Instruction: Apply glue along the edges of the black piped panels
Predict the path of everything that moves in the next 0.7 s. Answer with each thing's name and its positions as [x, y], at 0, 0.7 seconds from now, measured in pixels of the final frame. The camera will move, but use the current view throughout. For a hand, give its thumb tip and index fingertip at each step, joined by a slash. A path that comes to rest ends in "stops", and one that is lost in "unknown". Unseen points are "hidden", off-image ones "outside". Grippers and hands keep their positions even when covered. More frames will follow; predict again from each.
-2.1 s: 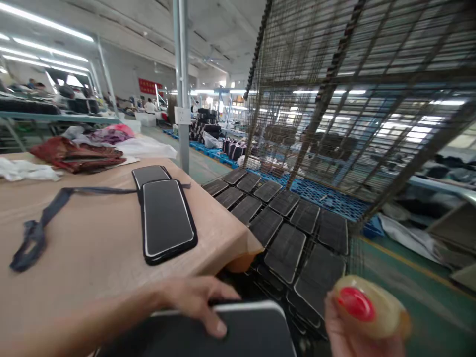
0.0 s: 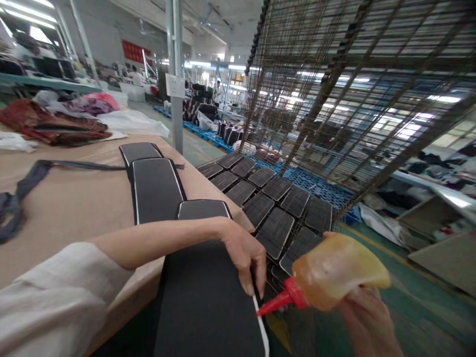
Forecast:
right hand: [345, 281]/[349, 257] [343, 277]/[340, 244]

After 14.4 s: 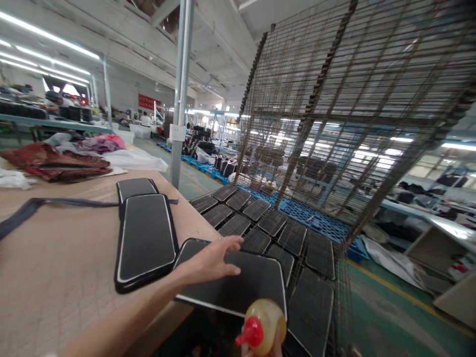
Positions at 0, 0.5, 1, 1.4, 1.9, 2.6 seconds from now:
black panel with white piping: [232, 283] [223, 283] [191, 313] [187, 318] [184, 320] [182, 318]
glue bottle with red nozzle: hidden hidden [359, 336] [340, 316] [337, 316] [340, 329]
left hand: [238, 277]/[244, 245] [237, 261]/[249, 255] [207, 277]/[233, 271] [200, 282]/[226, 277] [199, 281]/[221, 276] [195, 278]/[219, 271]

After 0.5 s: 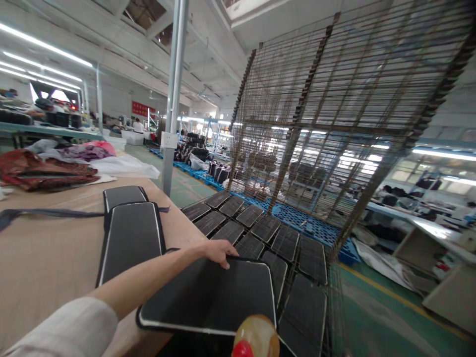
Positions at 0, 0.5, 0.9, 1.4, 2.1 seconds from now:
black panel with white piping: [212, 296] [175, 330] [170, 337] [166, 339] [165, 337]
glue bottle with red nozzle: hidden [345, 344] [326, 324] [323, 325] [327, 338]
left hand: [226, 272]/[239, 265] [193, 290]/[220, 283] [185, 296]/[213, 289] [184, 295]/[208, 288] [180, 291]/[207, 284]

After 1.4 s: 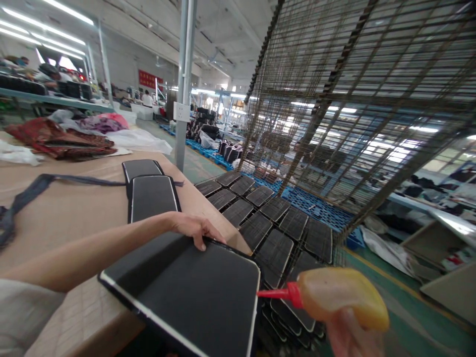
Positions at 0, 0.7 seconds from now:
glue bottle with red nozzle: [337, 296] [340, 307]
right hand: [342, 304]/[345, 292] [341, 317]/[341, 294]

